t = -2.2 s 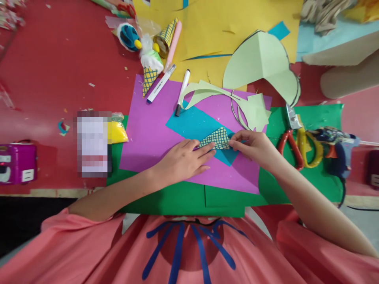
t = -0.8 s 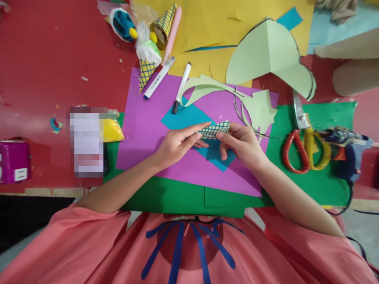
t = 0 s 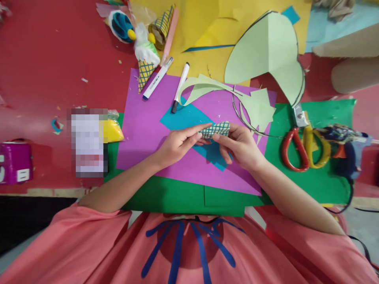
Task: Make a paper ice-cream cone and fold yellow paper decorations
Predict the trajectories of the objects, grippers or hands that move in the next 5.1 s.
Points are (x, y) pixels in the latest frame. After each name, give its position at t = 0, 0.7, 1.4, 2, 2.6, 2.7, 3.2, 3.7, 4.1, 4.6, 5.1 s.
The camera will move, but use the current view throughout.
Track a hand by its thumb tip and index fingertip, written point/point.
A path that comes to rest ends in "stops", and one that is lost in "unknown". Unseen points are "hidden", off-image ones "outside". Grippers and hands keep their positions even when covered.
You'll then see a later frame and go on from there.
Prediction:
green crosshatched paper cone: (216, 131) (216, 133) (219, 129) (220, 130) (206, 149) (206, 147) (207, 153) (208, 155) (208, 158) (207, 158) (185, 137)
left hand: (203, 135)/(212, 123) (202, 137)/(211, 125) (202, 141)/(214, 125) (202, 142)/(215, 127) (189, 141)/(194, 141) (188, 140)/(193, 140) (199, 138)/(193, 143) (201, 139)/(195, 145) (203, 143)/(200, 149) (203, 142)/(197, 147) (202, 132)/(190, 126)
right hand: (212, 135)/(213, 136) (217, 132)/(210, 133) (215, 133)/(213, 141) (215, 136)/(215, 148) (206, 155)/(215, 159) (203, 156)/(214, 158) (200, 169)/(212, 167) (200, 178)/(210, 189) (195, 180)/(218, 183) (199, 183)/(213, 194) (231, 122)/(234, 127)

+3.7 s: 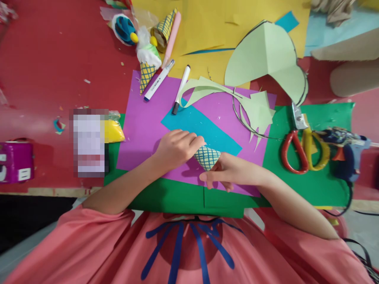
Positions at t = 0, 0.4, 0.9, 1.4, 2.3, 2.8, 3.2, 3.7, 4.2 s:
green crosshatched paper cone: (207, 156) (207, 159) (207, 159) (186, 138) (194, 123) (182, 111) (176, 114) stops
beige tissue roll: (356, 77) (356, 77) (356, 77) (356, 77) (356, 77) (318, 107) (290, 128) (260, 150) (282, 153)
left hand: (201, 140)/(195, 146) (203, 144)/(200, 150) (203, 143)/(197, 148) (202, 134)/(190, 127) (186, 130)/(194, 113) (177, 122)/(184, 97) (184, 123)/(182, 111) (204, 142)/(196, 109) (195, 131)/(191, 135)
right hand: (199, 179)/(209, 190) (195, 181)/(218, 184) (198, 184)/(213, 195) (231, 124)/(233, 129) (306, 98)/(288, 102) unknown

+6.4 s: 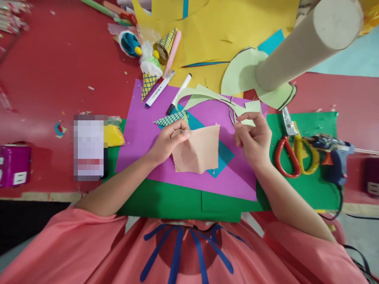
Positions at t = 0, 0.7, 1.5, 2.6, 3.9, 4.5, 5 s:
beige tissue sheet: (197, 149) (204, 147) (202, 149) (203, 153) (206, 147) (212, 147) (215, 146)
left hand: (188, 133)/(184, 137) (183, 131)/(181, 123) (168, 139)/(162, 151) (183, 167)/(191, 161) (190, 145)/(185, 147) (196, 149)/(210, 145) (199, 145)/(207, 140)
right hand: (236, 123)/(236, 122) (223, 137)/(225, 134) (210, 175)/(205, 158) (207, 179)/(200, 176) (220, 145)/(227, 151) (226, 147)/(229, 146) (199, 160)/(198, 162)

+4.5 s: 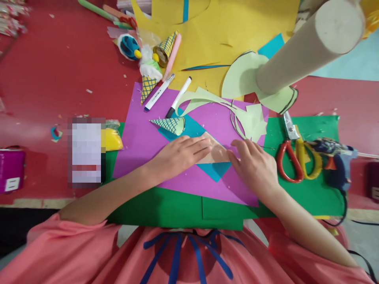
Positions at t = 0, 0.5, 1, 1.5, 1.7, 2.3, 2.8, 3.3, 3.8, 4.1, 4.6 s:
beige tissue sheet: (213, 151) (216, 150) (217, 149) (209, 141) (210, 149) (210, 149) (211, 148) (202, 165) (202, 159) (205, 164) (209, 149)
left hand: (196, 153)/(211, 149) (199, 150)/(208, 144) (208, 145)/(200, 146) (199, 145)/(196, 141) (194, 144)/(198, 140) (191, 147)/(201, 148) (190, 149)/(200, 153) (201, 159)/(206, 153) (191, 148)/(191, 149) (199, 155)/(201, 150) (200, 149)/(197, 147)
right hand: (227, 152)/(230, 150) (199, 165)/(199, 167) (228, 131)/(226, 133) (213, 145)/(215, 139) (218, 144)/(215, 140) (219, 144)/(222, 139) (216, 144)/(220, 147) (205, 162)/(208, 162) (213, 150)/(217, 154) (212, 151)/(219, 152) (205, 156)/(206, 147)

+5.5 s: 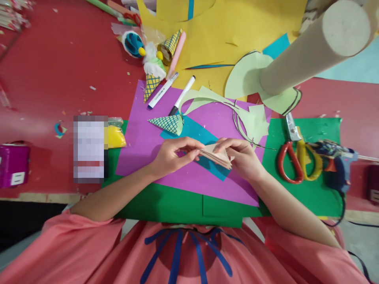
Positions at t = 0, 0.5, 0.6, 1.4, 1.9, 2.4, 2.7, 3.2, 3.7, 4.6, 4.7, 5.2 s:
green crosshatched paper cone: (169, 124) (169, 124) (169, 124) (169, 124) (169, 124) (172, 126) (179, 136) (193, 146) (202, 156) (200, 156) (200, 156) (197, 155)
beige tissue sheet: (216, 155) (213, 154) (213, 154) (214, 150) (211, 147) (218, 137) (220, 139) (211, 155) (212, 161) (205, 159) (204, 159) (200, 158)
left hand: (199, 152)/(203, 149) (203, 150)/(207, 148) (203, 150)/(206, 147) (202, 155)/(208, 152) (202, 153)/(205, 148) (172, 136)/(178, 116) (181, 144)/(188, 130) (195, 154)/(201, 137) (200, 152)/(203, 147) (201, 152)/(202, 148) (202, 153)/(202, 149) (204, 154)/(200, 148)
right hand: (219, 150)/(216, 153) (219, 150)/(218, 161) (220, 148)/(220, 152) (213, 149)/(210, 146) (213, 150)/(208, 144) (224, 139)/(221, 134) (228, 143)/(235, 141) (221, 160)/(218, 159) (209, 159)/(205, 161) (202, 173)/(193, 163) (201, 175)/(193, 162) (204, 177)/(196, 163)

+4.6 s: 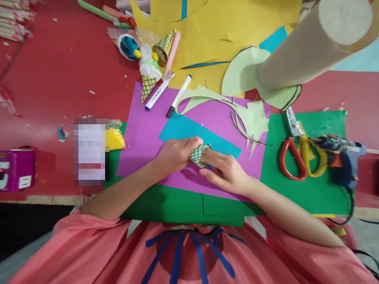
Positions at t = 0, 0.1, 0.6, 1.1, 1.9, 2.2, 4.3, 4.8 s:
green crosshatched paper cone: (198, 155) (198, 155) (194, 154) (197, 155) (195, 155) (195, 156) (193, 143) (192, 143)
beige tissue sheet: (202, 158) (201, 158) (197, 157) hidden hidden hidden (189, 143) (191, 143)
blue hot glue gun: (346, 155) (346, 155) (346, 155) (346, 155) (346, 155) (346, 155) (346, 144) (251, 145)
left hand: (199, 151)/(200, 147) (200, 152)/(200, 148) (202, 153)/(198, 147) (199, 153)/(199, 146) (202, 153)/(198, 148) (200, 153)/(196, 150) (197, 149)/(196, 138) (193, 145)/(191, 135)
right hand: (200, 172)/(191, 162) (198, 174)/(191, 161) (202, 176)/(193, 162) (192, 174)/(195, 156) (192, 184)/(190, 156) (196, 182)/(192, 156) (335, 152)/(325, 168) (229, 158)/(237, 163)

